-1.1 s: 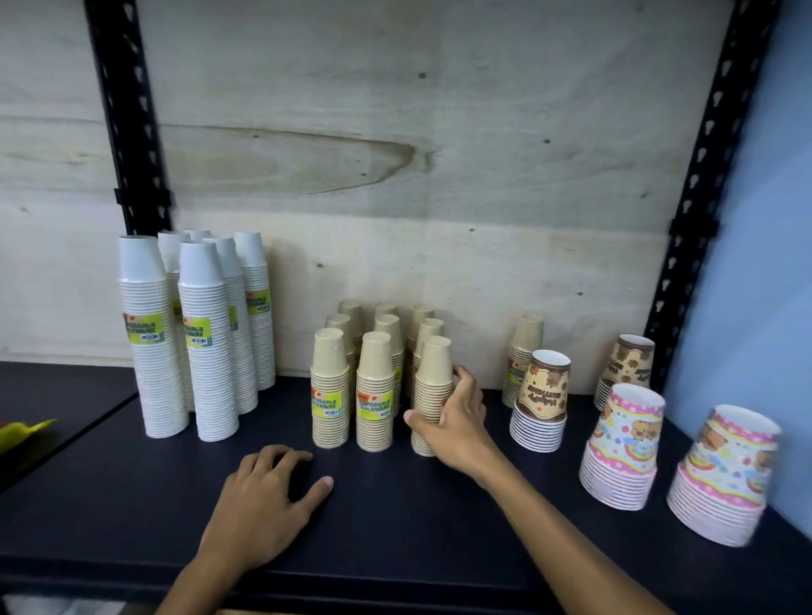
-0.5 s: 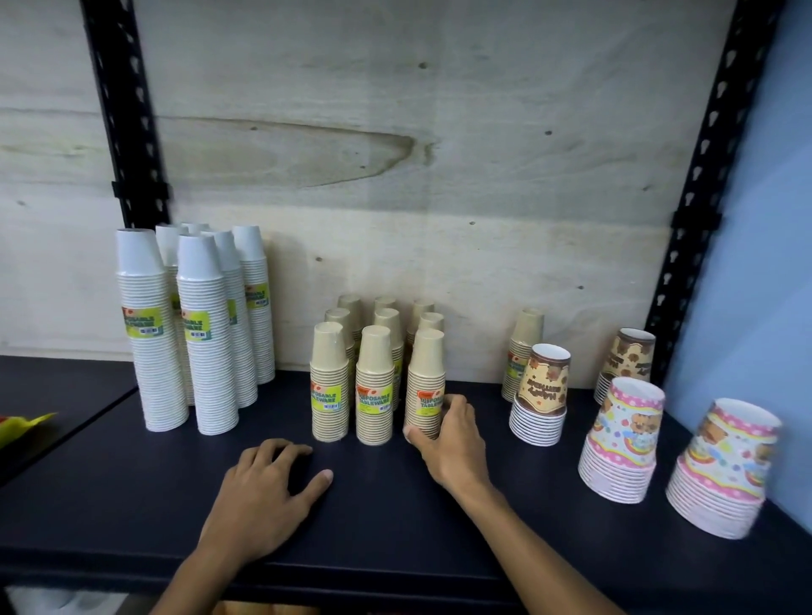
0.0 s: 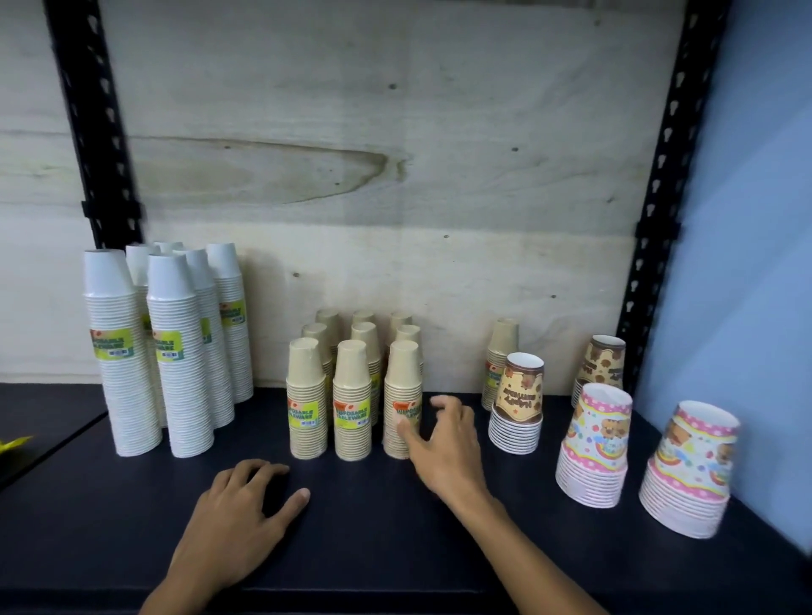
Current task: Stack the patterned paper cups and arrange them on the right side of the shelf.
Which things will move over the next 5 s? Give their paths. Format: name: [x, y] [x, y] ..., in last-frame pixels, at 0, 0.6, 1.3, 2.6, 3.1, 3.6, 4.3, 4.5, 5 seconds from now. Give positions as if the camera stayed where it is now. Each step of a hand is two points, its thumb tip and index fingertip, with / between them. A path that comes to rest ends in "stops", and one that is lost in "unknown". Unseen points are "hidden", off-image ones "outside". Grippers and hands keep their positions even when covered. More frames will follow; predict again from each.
beige paper cup stack with green label: [499, 360] [495, 371] [482, 315] [354, 434] [351, 431] [351, 429] [347, 410] stops
left hand: [306, 488]/[291, 462] [306, 485]/[292, 460] [304, 486]/[291, 463] [348, 498]/[343, 448] [336, 485]/[334, 445] [339, 487]/[335, 450] [361, 512]/[362, 471] [515, 451]/[503, 425] [547, 365]/[526, 339]
right hand: [398, 416]/[431, 398] [499, 333]/[513, 319] [479, 256]/[490, 246] [370, 472]/[368, 439] [368, 476]/[366, 449] [363, 474]/[366, 445] [470, 453]/[471, 441] [575, 407]/[594, 381] [578, 387]/[598, 383]

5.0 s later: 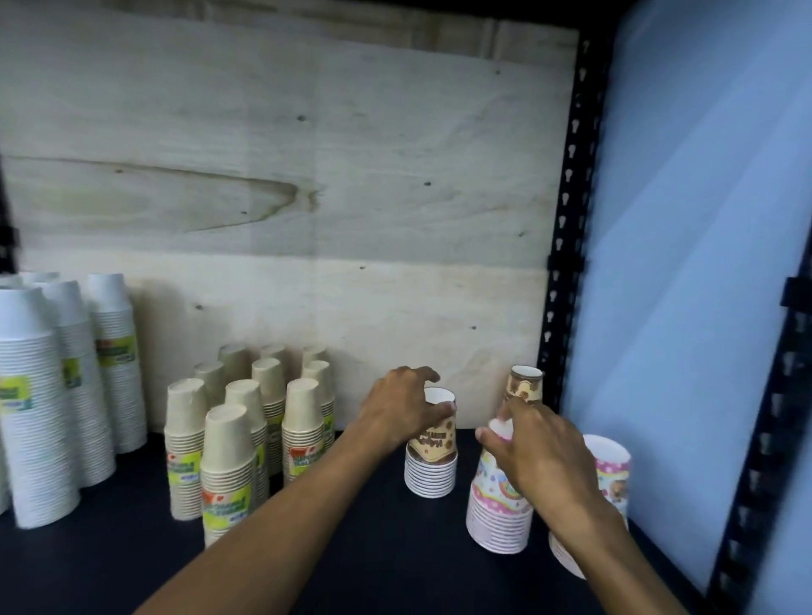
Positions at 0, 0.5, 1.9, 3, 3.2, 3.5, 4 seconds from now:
brown patterned paper cup stack: [433, 443] [404, 412] [440, 394] stops
pink patterned paper cup stack: [500, 486] [470, 419] [458, 406] [475, 398] stops
brown patterned paper cup stack: [523, 389] [523, 389] [523, 389] [522, 410] [511, 407] [470, 428] [417, 440]
pink patterned paper cup stack: [606, 488] [606, 488] [606, 488] [598, 507] [598, 508] [586, 496] [487, 445]
left hand: [454, 402]/[438, 374] [424, 380]/[400, 361] [462, 362]/[445, 344] [539, 388]/[529, 366] [527, 382]/[519, 359] [489, 407]/[473, 370] [434, 422]/[420, 385]
right hand: [479, 426]/[502, 420] [456, 375]/[471, 362] [542, 399]/[559, 397] [566, 467]/[574, 423] [568, 480]/[575, 427] [573, 473]/[585, 425] [480, 431]/[503, 389]

